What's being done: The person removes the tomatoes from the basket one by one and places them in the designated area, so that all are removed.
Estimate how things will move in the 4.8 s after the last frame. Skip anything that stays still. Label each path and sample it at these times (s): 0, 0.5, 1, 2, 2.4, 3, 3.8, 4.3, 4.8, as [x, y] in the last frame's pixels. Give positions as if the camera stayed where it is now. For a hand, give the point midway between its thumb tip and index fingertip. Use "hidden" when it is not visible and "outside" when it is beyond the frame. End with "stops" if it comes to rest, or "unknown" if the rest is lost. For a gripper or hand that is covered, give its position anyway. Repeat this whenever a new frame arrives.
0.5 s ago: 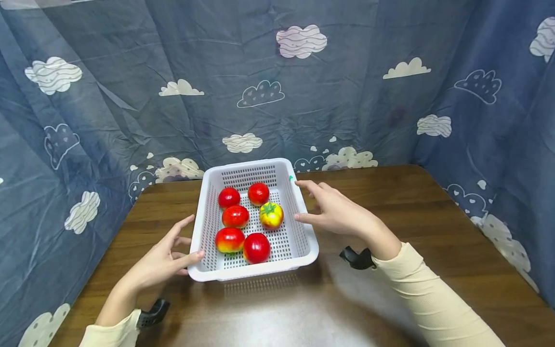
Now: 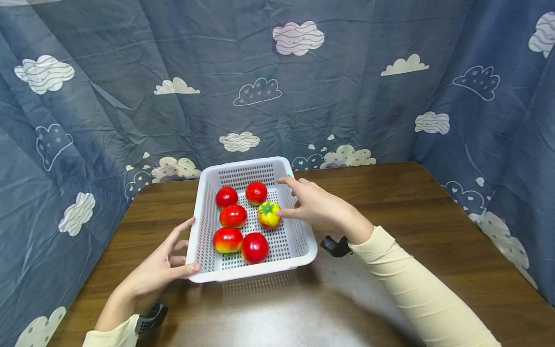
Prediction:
red and yellow tomato with green stem: [270, 215] [270, 215] [270, 215] [262, 218] [260, 218] [259, 218] [264, 197] [270, 189] [278, 179]
right hand: [285, 197] [275, 200] [272, 205] [269, 216] [266, 217] [264, 216] [269, 195] [276, 187] [284, 177]

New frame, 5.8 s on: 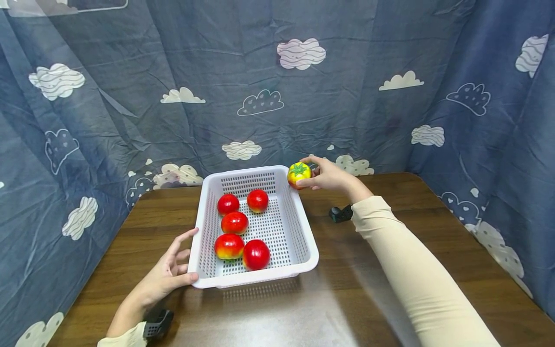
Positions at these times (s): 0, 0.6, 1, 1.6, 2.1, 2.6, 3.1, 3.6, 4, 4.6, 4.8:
red and yellow tomato with green stem: [299, 175] [313, 187] [316, 194] [318, 201] stops
right hand: [306, 174] [320, 183] [322, 191] [325, 197] [326, 196] [326, 197] [325, 196] [326, 195] [328, 183] [293, 169] [278, 173]

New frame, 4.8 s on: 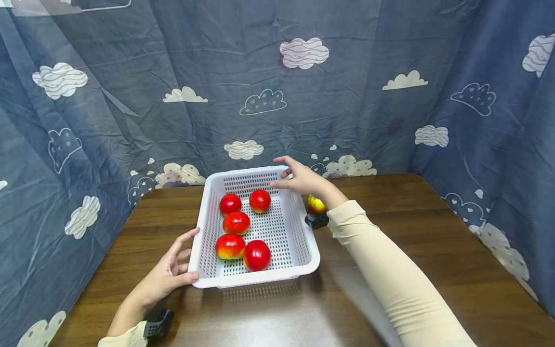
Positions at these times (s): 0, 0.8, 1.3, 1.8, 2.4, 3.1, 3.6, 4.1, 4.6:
right hand: [281, 173] [264, 191] [263, 193] [264, 198] [268, 204] [264, 205] [266, 207] [263, 201] [261, 199]

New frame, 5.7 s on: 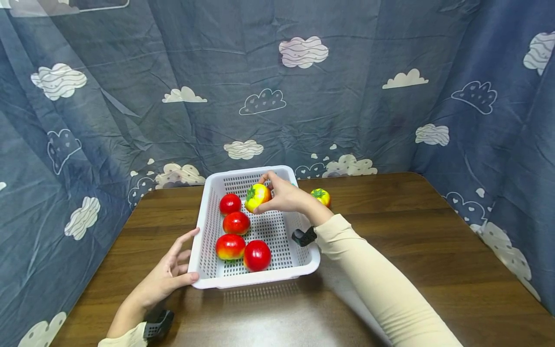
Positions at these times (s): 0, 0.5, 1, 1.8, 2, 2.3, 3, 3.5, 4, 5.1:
red and yellow tomato with green stem: [258, 199] [263, 197] [273, 194] [295, 190] [301, 189] [307, 189] [317, 188] [325, 190] [337, 191] [346, 201]
right hand: [266, 197] [271, 196] [282, 193] [303, 189] [309, 188] [316, 187] [326, 187] [334, 189] [346, 189] [356, 198]

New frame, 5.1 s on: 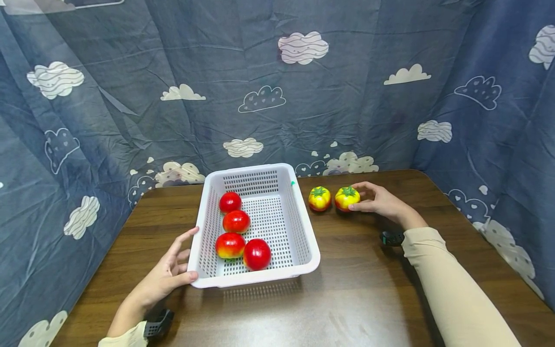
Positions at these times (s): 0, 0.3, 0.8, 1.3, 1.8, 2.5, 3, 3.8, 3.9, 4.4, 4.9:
right hand: [357, 196] [356, 198] [356, 198] [355, 198] [354, 197] [355, 196] [358, 187] [338, 166] [332, 167] [304, 180] [276, 208]

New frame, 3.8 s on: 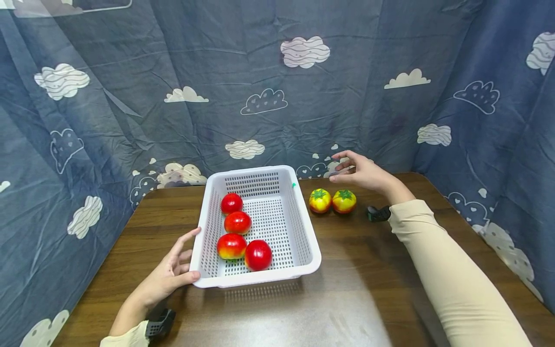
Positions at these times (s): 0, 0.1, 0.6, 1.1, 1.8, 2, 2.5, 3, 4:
red and yellow tomato with green stem: [258, 255] [258, 255] [258, 255] [258, 255] [258, 255] [257, 255] [259, 250] [258, 243] [255, 234]
right hand: [338, 168] [333, 169] [305, 181] [277, 209] [264, 246] [263, 250] [265, 246] [267, 239] [262, 232]

